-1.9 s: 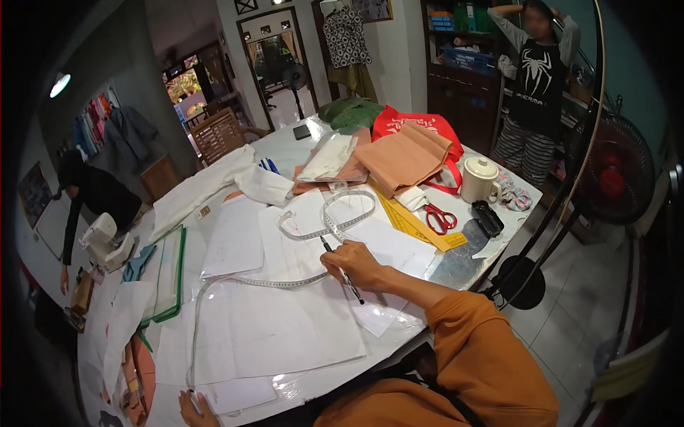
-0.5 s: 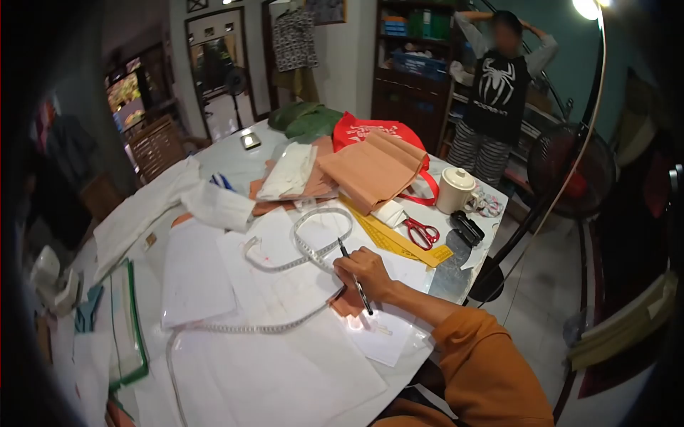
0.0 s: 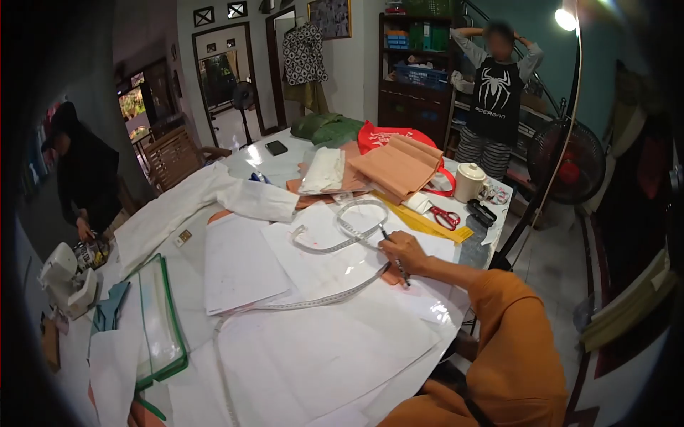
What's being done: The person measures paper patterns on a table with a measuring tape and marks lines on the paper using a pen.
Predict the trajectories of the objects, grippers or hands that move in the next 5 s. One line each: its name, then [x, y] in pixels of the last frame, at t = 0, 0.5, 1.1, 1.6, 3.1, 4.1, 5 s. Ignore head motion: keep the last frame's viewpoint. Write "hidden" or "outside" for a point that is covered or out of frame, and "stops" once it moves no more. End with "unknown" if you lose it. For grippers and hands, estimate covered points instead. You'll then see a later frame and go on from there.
black and clear pen: hidden [396, 255] [401, 252] [350, 280] [233, 375] hidden [246, 411]
white measuring tape: [353, 291] [353, 291] [353, 291] [340, 297] [311, 274] hidden [245, 297]

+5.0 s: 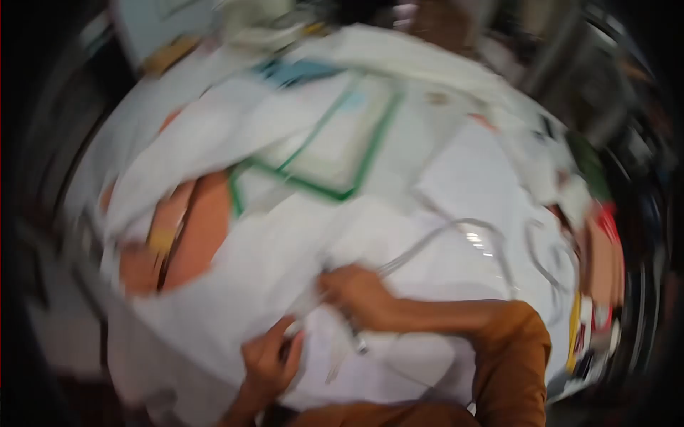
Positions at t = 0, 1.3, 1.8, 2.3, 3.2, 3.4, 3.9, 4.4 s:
black and clear pen: [346, 312] hidden hidden hidden [295, 297] [306, 295] [294, 298] [284, 295]
white measuring tape: [465, 222] hidden hidden hidden [410, 221] [408, 219] [401, 225] [398, 225]

